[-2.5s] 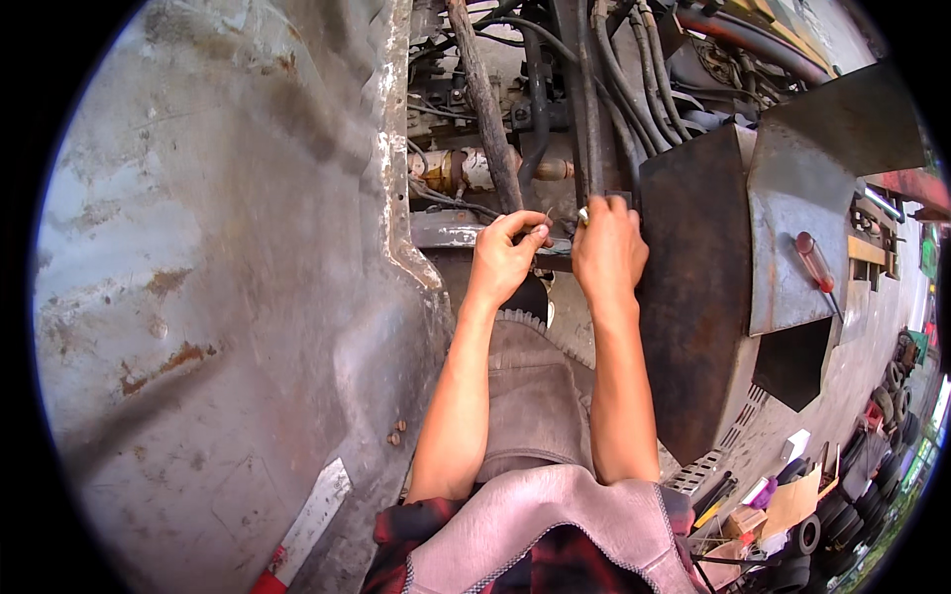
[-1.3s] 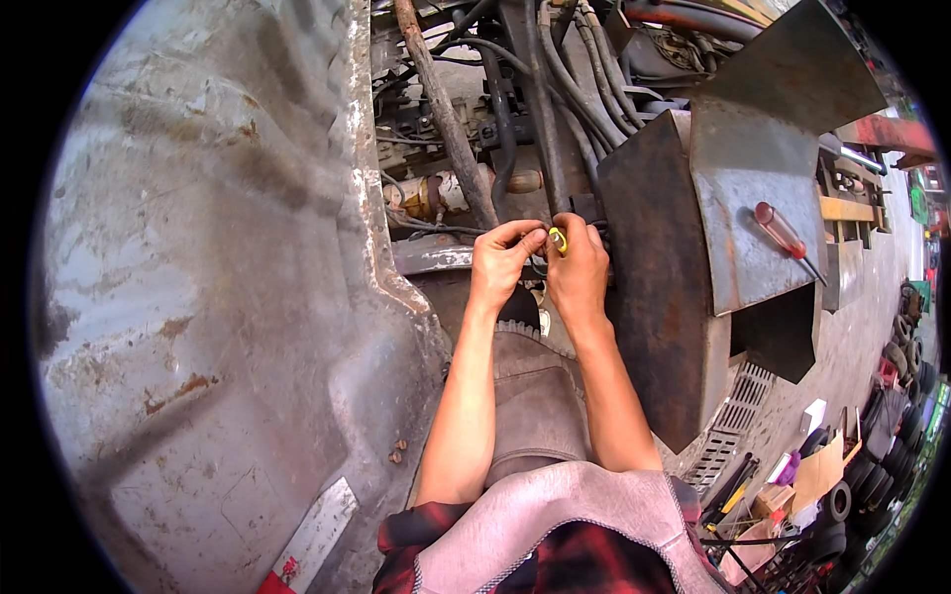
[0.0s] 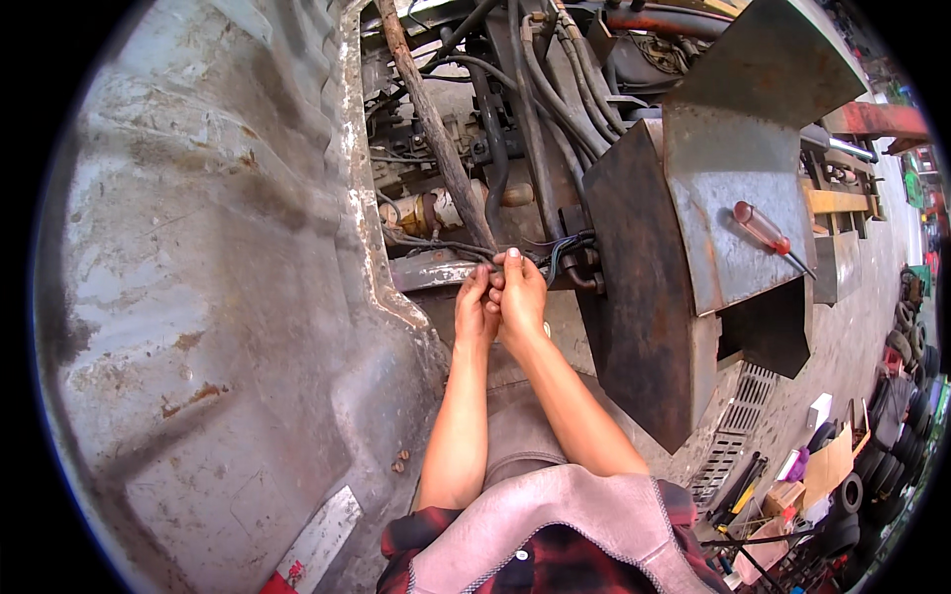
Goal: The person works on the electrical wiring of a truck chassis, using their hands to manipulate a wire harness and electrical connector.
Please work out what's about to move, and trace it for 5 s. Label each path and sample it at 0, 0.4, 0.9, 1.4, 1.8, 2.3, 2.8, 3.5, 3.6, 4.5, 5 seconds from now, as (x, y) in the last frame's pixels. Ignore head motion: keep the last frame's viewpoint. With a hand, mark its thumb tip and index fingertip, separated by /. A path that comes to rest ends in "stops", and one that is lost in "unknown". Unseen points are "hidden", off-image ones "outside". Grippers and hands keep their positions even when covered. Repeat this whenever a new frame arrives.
left hand: (481, 267)/(492, 267) (501, 290)/(505, 282) (497, 289)/(504, 281) (495, 286)/(503, 280) (495, 285)/(504, 279) (498, 287)/(503, 280) (494, 284)/(501, 280) (495, 284)/(501, 278) (495, 285)/(500, 278) (492, 283)/(499, 281) (494, 269)/(496, 261)

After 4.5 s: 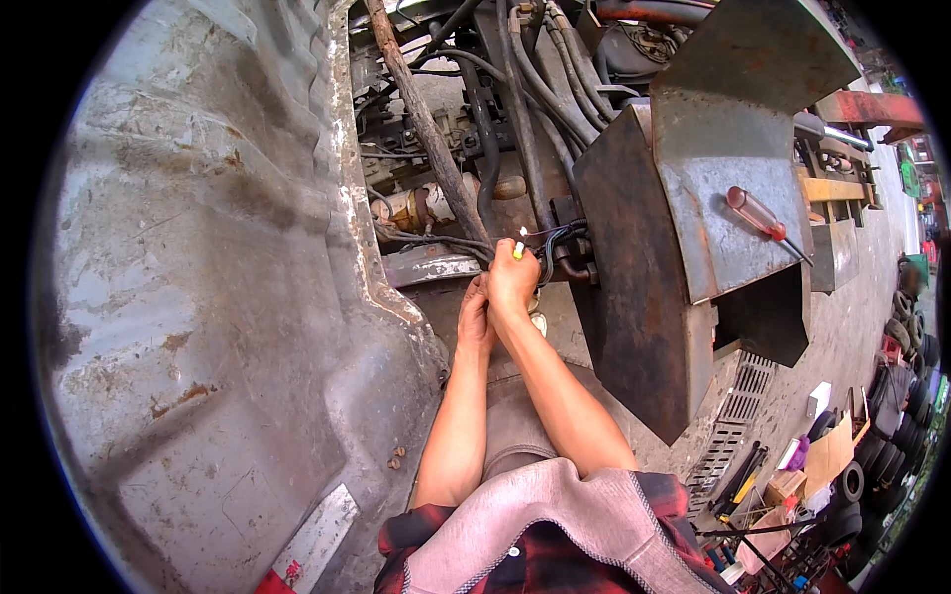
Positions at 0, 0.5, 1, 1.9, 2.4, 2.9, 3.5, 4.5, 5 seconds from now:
yellow lighter: (519, 251) (516, 252) (543, 307) (536, 310) (542, 311) (543, 313) (551, 309) (533, 229) (553, 227)
black wire harness with coloured wires: (547, 260) (548, 258) (545, 259) (544, 266) (546, 268) (546, 264) (539, 268) (518, 257) (530, 243)
left hand: (485, 277)/(492, 275) (485, 262)/(487, 254) (528, 250)/(524, 236) (431, 229)/(432, 245) (460, 238)/(454, 232) (520, 241)/(519, 241) (487, 285)/(481, 263) (508, 248)/(512, 246) (523, 234)/(526, 226)
right hand: (507, 241)/(496, 257) (501, 241)/(496, 258) (525, 298)/(531, 300) (519, 302)/(526, 304) (524, 301)/(530, 306) (525, 303)/(530, 309) (533, 296)/(537, 292) (542, 238)/(546, 231) (545, 223)/(546, 218)

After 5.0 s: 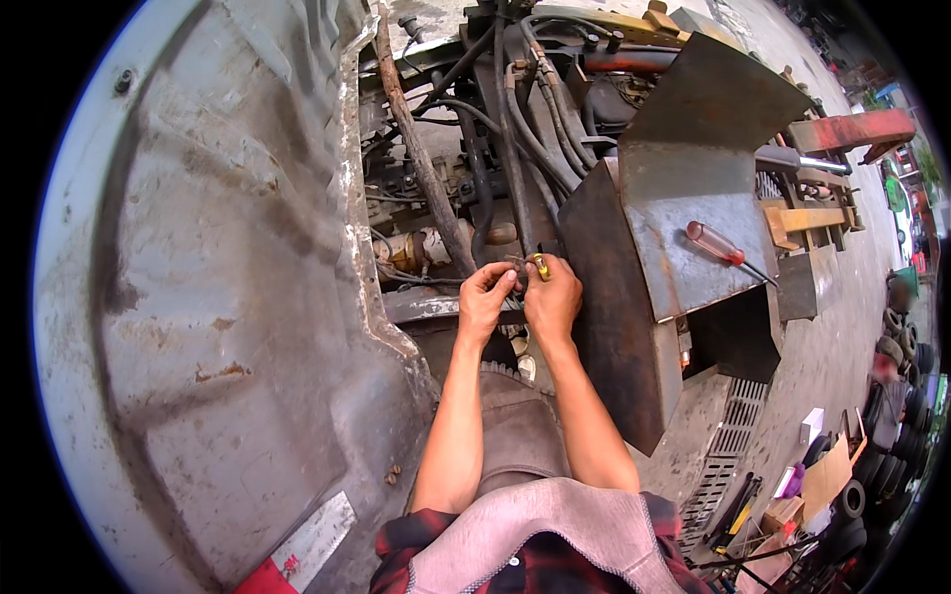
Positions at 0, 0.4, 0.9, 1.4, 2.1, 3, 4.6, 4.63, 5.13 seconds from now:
yellow lighter: (541, 267) (536, 269) (531, 273) (475, 304) (674, 260) stops
right hand: (534, 263)/(535, 260) (531, 268)/(532, 264) (528, 273)/(532, 274) (496, 307)/(510, 272) (541, 301)/(543, 280) (504, 272)/(508, 270) (504, 274)/(508, 268) (504, 274)/(508, 267) (497, 280)/(500, 273)

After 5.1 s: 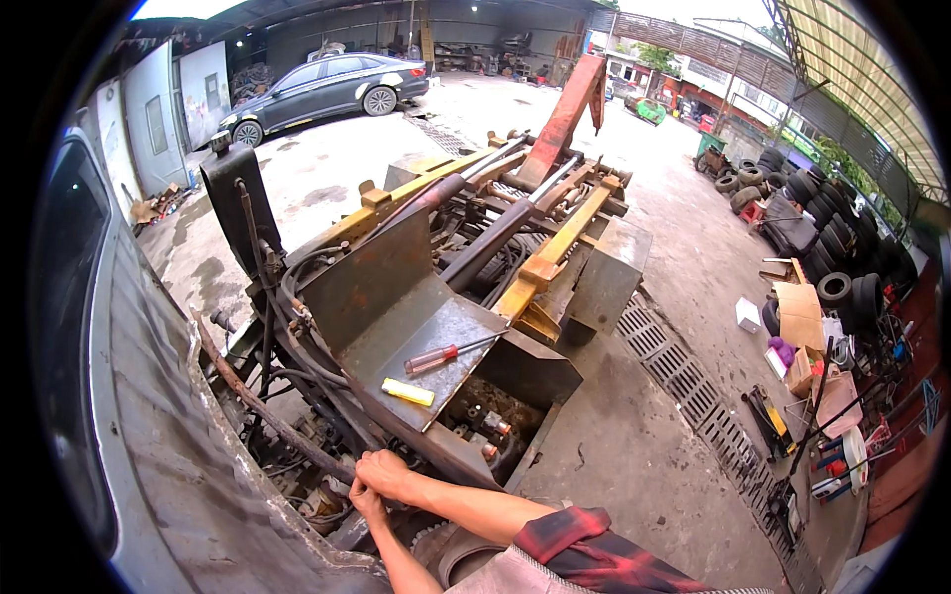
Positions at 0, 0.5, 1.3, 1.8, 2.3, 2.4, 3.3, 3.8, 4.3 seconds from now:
black wire harness with coloured wires: hidden (378, 458) (393, 460) (398, 455) (385, 472) (386, 471) (378, 475) hidden hidden
right hand: (373, 476)/(371, 471) (379, 477)/(381, 474) (376, 494)/(375, 482) (372, 490)/(372, 484) (383, 459)/(385, 458) (384, 459)/(385, 457) (381, 472)/(385, 470) (378, 471)/(383, 470) (380, 476)/(377, 470)

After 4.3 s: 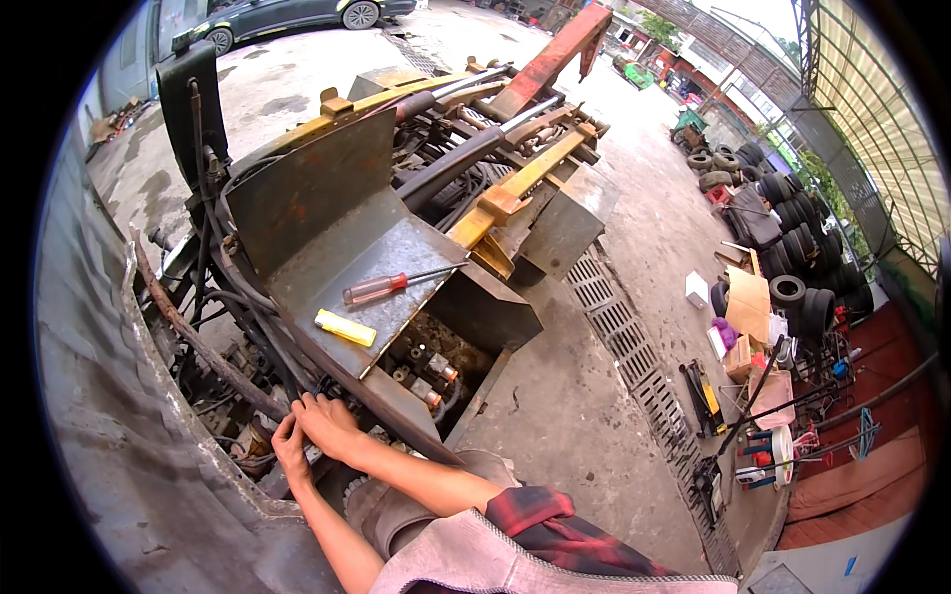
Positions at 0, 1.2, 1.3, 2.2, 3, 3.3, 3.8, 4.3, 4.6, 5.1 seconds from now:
right hand: (311, 419)/(307, 412) (315, 418)/(314, 412) (314, 420)/(313, 412) (308, 425)/(314, 424) (322, 416)/(319, 411) (321, 414)/(322, 412) (334, 432)/(338, 430) (376, 493)/(385, 488) (400, 518)/(406, 511) (502, 481)/(493, 476)

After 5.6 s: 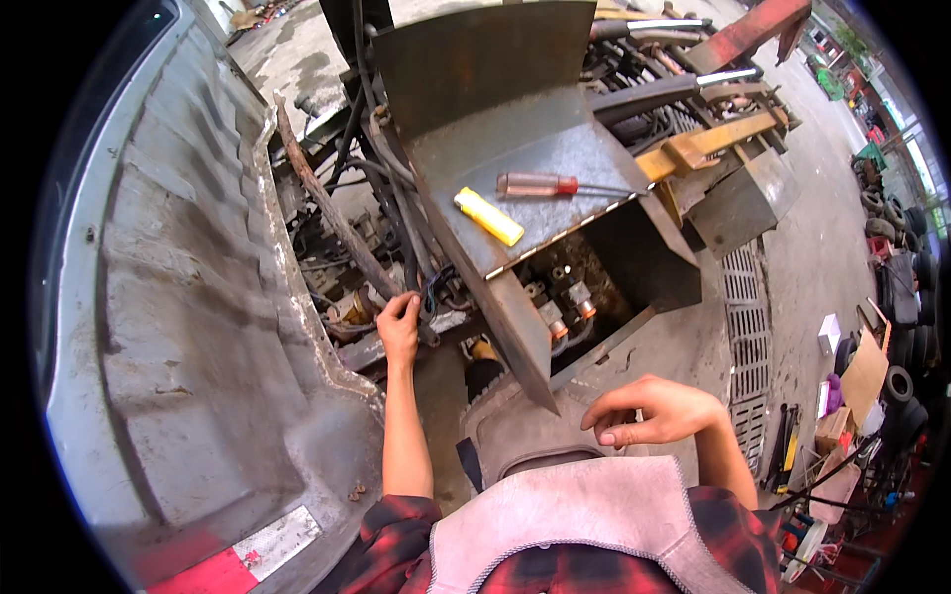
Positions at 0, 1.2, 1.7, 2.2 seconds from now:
left hand: (416, 298)/(416, 296) (475, 517)/(473, 505) (451, 564)/(452, 565) (274, 460)/(264, 454)
right hand: (605, 442)/(592, 427) (513, 518)/(512, 520) (442, 576)/(460, 579) (385, 557)/(397, 552)

